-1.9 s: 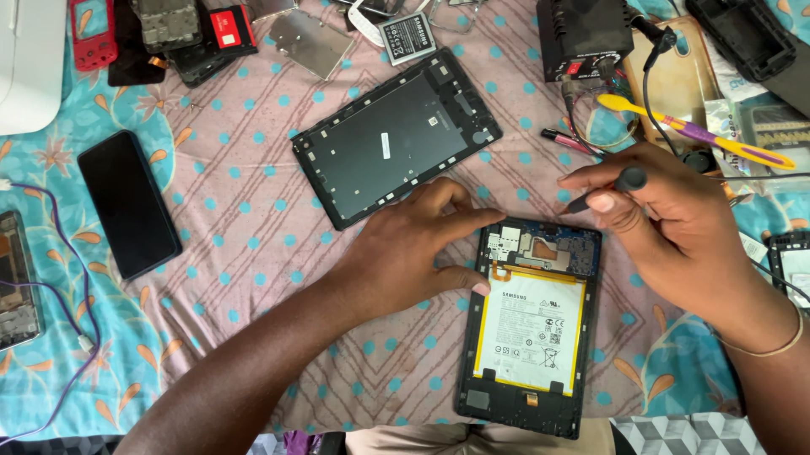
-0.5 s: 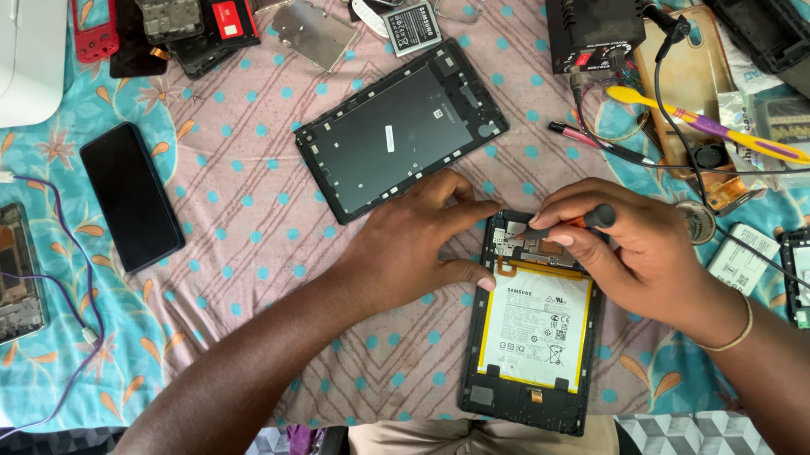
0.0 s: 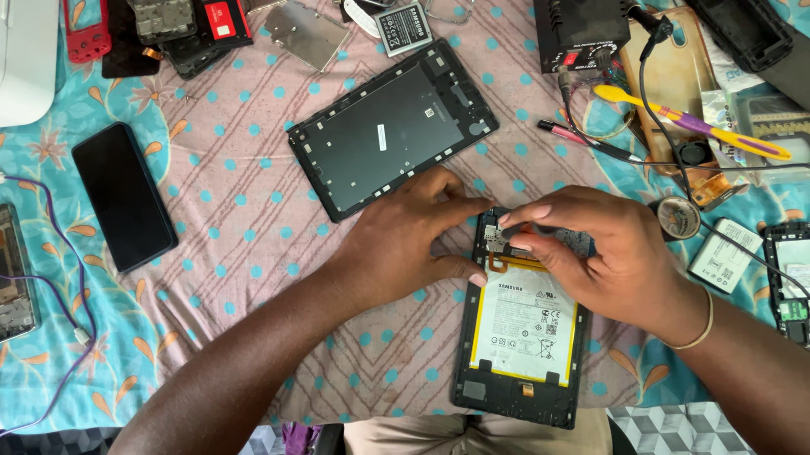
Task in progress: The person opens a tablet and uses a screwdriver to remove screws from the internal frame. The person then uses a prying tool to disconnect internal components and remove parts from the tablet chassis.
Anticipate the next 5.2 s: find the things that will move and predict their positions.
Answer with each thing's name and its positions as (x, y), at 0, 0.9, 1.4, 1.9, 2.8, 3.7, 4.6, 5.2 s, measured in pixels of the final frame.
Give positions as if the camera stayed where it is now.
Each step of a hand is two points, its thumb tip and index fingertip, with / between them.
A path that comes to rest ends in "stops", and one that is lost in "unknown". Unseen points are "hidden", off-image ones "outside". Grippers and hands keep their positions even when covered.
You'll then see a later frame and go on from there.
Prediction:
black and orange precision screwdriver: (521, 227) (514, 210) (518, 207) (518, 209) (513, 227) (591, 183) (580, 268) (554, 235)
left hand: (481, 287)/(487, 205) (474, 290)/(487, 213) (476, 286)/(485, 209) (474, 269)/(488, 217) (478, 273)/(485, 219) (479, 286)/(485, 188) stops
right hand: (521, 245)/(537, 201) (514, 229)/(528, 186) (526, 224)/(539, 182) (522, 227)/(537, 184) (525, 241)/(528, 201) (602, 179)/(608, 137) (601, 264)/(570, 244) (546, 260)/(584, 220)

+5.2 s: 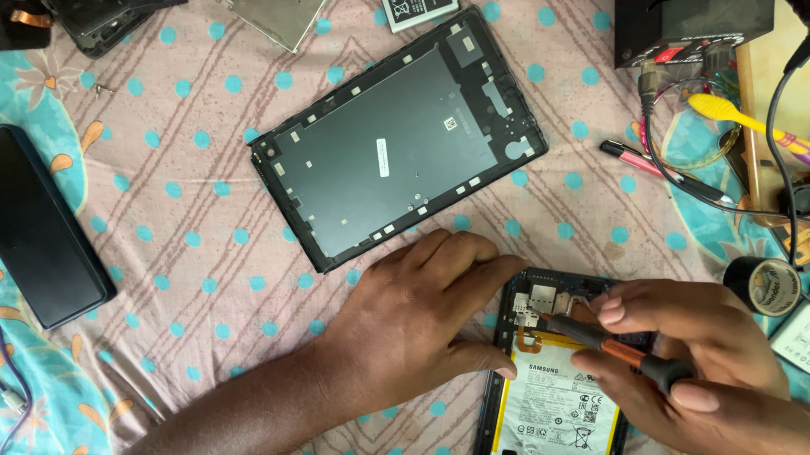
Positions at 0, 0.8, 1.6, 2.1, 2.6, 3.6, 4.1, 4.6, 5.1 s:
black and orange precision screwdriver: (605, 344) (603, 342) (572, 330) (568, 363) (585, 385) (564, 363) (547, 375) (547, 347) (542, 350)
left hand: (504, 382)/(517, 263) (502, 387)/(518, 266) (498, 382)/(514, 269) (499, 393)/(516, 289) (500, 413)/(523, 309) (499, 395)/(519, 298) (499, 386)/(520, 292) (501, 383)/(524, 289) (501, 380)/(522, 282)
right hand: (585, 357)/(657, 358) (584, 346)/(597, 322) (578, 338)/(632, 340) (563, 367)/(609, 372) (548, 376)/(622, 398) (539, 354)/(596, 385) (536, 397)/(576, 397) (549, 346)/(572, 359) (533, 355)/(565, 366)

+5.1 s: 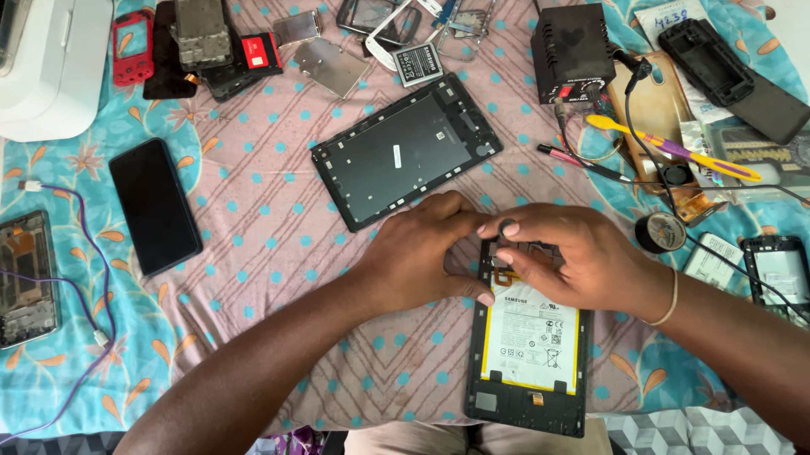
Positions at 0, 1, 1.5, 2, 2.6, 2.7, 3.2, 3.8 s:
black and orange precision screwdriver: (502, 241) (520, 231) (531, 233) stops
left hand: (486, 307)/(490, 221) (514, 256)/(505, 236) (520, 260)/(522, 234) (518, 259)/(519, 233) (519, 259)/(529, 238) (522, 257)/(528, 236) (515, 252)/(525, 236) (513, 255)/(528, 239)
right hand: (504, 267)/(511, 228) (516, 251)/(536, 218) (527, 245)/(550, 232) (522, 243)/(546, 231) stops

